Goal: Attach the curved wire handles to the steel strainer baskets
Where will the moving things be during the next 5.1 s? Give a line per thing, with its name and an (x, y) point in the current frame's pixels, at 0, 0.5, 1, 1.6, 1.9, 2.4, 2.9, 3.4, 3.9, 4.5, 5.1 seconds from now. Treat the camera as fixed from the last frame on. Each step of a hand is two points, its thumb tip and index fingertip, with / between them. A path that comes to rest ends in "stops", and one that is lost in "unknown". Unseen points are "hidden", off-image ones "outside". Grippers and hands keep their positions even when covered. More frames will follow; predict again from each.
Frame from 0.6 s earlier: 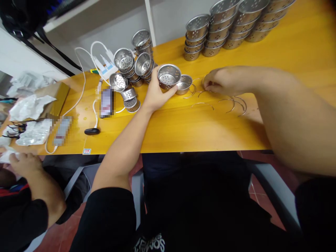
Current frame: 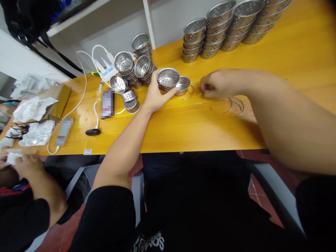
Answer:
perforated steel strainer basket: (168, 79) (168, 79) (166, 79) (167, 81) (169, 80) (177, 83) (180, 84) (177, 84) (176, 84) (173, 80) (175, 80)
curved wire handle: (201, 88) (206, 72) (196, 69) (193, 70) (193, 67) (184, 73) (182, 76) (180, 86) (179, 88) (179, 78) (177, 82)
left hand: (177, 87)/(167, 65) (175, 92)/(163, 67) (178, 92)/(165, 69) (177, 91)/(166, 71) (179, 90)/(167, 68) (186, 95)/(177, 70) (188, 95)/(180, 74) (185, 95)/(179, 75) (185, 95)/(179, 75) (182, 90)/(172, 69) (183, 89)/(175, 68)
right hand: (207, 93)/(207, 93) (206, 73)/(202, 72) (191, 72)/(195, 72) (187, 73)/(193, 74) (187, 69)/(192, 71) (179, 76)/(185, 77) (180, 75)/(183, 77) (180, 86)/(187, 81) (178, 90)/(187, 83) (184, 81)/(182, 78) (178, 91)/(174, 83)

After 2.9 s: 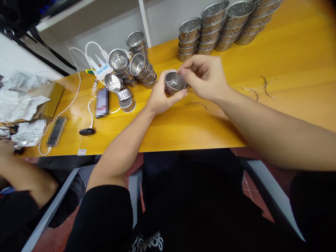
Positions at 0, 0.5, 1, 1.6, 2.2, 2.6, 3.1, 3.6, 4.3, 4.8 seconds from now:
perforated steel strainer basket: (175, 83) (171, 84) (171, 84) (166, 81) (167, 81) (173, 74) (169, 81) (171, 71) stops
perforated steel strainer basket: (190, 29) (190, 29) (190, 29) (190, 29) (190, 29) (190, 29) (190, 29) (190, 29) (182, 18) (173, 75)
curved wire handle: (177, 75) (175, 85) (174, 87) (174, 77) (172, 81) hidden hidden hidden hidden hidden
left hand: (183, 94)/(176, 73) (180, 94)/(175, 74) (180, 94)/(174, 74) (177, 89)/(168, 68) (179, 88)/(170, 67) (176, 93)/(163, 67) (172, 92)/(165, 71) (167, 89)/(163, 84) (171, 83)/(165, 89) (178, 88)/(169, 65)
right hand: (174, 73)/(178, 76) (175, 85)/(182, 80) (173, 88)/(182, 82) (179, 80)/(177, 77) (174, 90)/(169, 82) (179, 78)/(181, 74) (175, 88)/(175, 82) (191, 63)/(192, 48) (189, 29)/(187, 21) (188, 74)/(184, 68)

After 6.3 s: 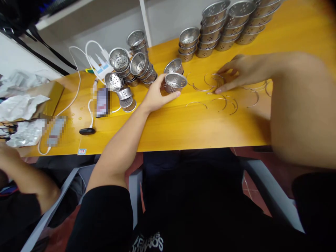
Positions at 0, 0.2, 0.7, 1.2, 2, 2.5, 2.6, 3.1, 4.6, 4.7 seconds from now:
perforated steel strainer basket: (175, 83) (175, 83) (176, 84) (176, 83) (175, 82) (178, 92) (179, 92) (177, 87) (172, 82) (174, 80)
curved wire handle: hidden hidden (207, 85) (203, 85) (206, 77) (194, 79) (194, 80) (183, 74) (206, 60) (207, 58)
left hand: (179, 96)/(174, 78) (179, 96)/(174, 78) (180, 97)/(175, 79) (180, 97)/(175, 77) (179, 96)/(173, 74) (182, 109)/(184, 81) (184, 109)/(184, 82) (181, 104)/(179, 79) (181, 98)/(173, 69) (181, 97)/(173, 68)

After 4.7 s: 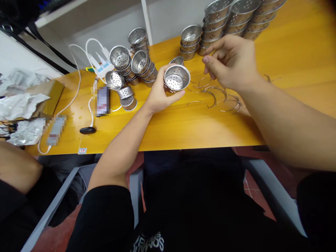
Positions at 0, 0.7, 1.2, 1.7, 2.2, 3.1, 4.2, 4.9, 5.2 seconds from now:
perforated steel strainer basket: (176, 78) (181, 83) (182, 87) (177, 85) (178, 85) (176, 81) (195, 47) (185, 59) (184, 60)
curved wire handle: (210, 56) (188, 74) (183, 78) (183, 84) (180, 87) (177, 83) hidden hidden hidden
left hand: (182, 96)/(174, 66) (180, 96)/(182, 74) (191, 103)/(182, 76) (185, 96)/(181, 78) (185, 99)/(180, 77) (184, 92)/(176, 68) (180, 88)/(165, 68) (181, 89)/(169, 65) (182, 92)/(172, 67)
right hand: (201, 60)/(201, 57) (184, 77)/(185, 79) (179, 80)/(183, 78) (185, 83)/(186, 84) (185, 89)/(189, 84) (183, 93)/(178, 86) (195, 62)/(198, 62) (187, 70)/(188, 64) (186, 71)/(186, 65)

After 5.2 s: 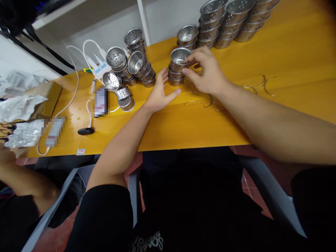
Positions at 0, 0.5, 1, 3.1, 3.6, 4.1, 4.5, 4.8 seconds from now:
perforated steel strainer basket: (176, 83) (175, 80) (165, 76) (160, 71) stops
perforated steel strainer basket: (176, 76) (178, 72) (167, 68) (161, 64) stops
perforated steel strainer basket: (180, 60) (182, 61) (170, 56) (162, 53) stops
perforated steel strainer basket: (187, 35) (187, 35) (187, 35) (173, 82) (176, 83) (173, 83) (175, 85) (179, 87)
curved wire handle: hidden hidden hidden hidden (204, 91) (202, 82) (195, 71) (185, 78)
left hand: (179, 92)/(169, 67) (178, 91)/(174, 85) (180, 98)/(179, 92) (179, 90)/(170, 70) (181, 93)/(172, 73) (180, 92)/(172, 72) (180, 95)/(176, 77) (185, 99)/(180, 80)
right hand: (181, 71)/(182, 65) (180, 83)/(190, 57) (170, 78)/(176, 56) (211, 96)/(216, 87) (201, 95)/(211, 87) (209, 86)/(205, 82) (192, 71)/(195, 72) (183, 83)/(186, 82)

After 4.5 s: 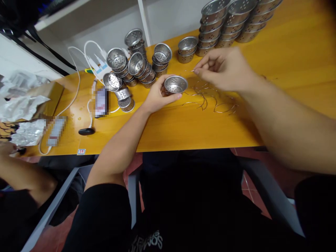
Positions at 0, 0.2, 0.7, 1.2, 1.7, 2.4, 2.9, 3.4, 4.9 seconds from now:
perforated steel strainer basket: (175, 86) (179, 89) (180, 89) (174, 89) (176, 89) (176, 88) (173, 84) (173, 85) (165, 50)
curved wire handle: (195, 72) (185, 79) (181, 81) (180, 88) (179, 90) (177, 90) (178, 81) (175, 85) hidden
left hand: (180, 97)/(176, 78) (185, 101)/(180, 81) (187, 106)/(182, 79) (186, 96)/(181, 86) (186, 101)/(180, 82) (185, 100)/(180, 82) (182, 95)/(175, 76) (182, 96)/(174, 77) (180, 91)/(177, 85)
right hand: (192, 73)/(195, 73) (183, 84)/(186, 83) (176, 84)/(184, 80) (182, 89)/(180, 88) (181, 91)/(186, 87) (179, 92)/(185, 88) (181, 83)/(180, 75) (182, 94)/(179, 87) (162, 65)/(163, 54)

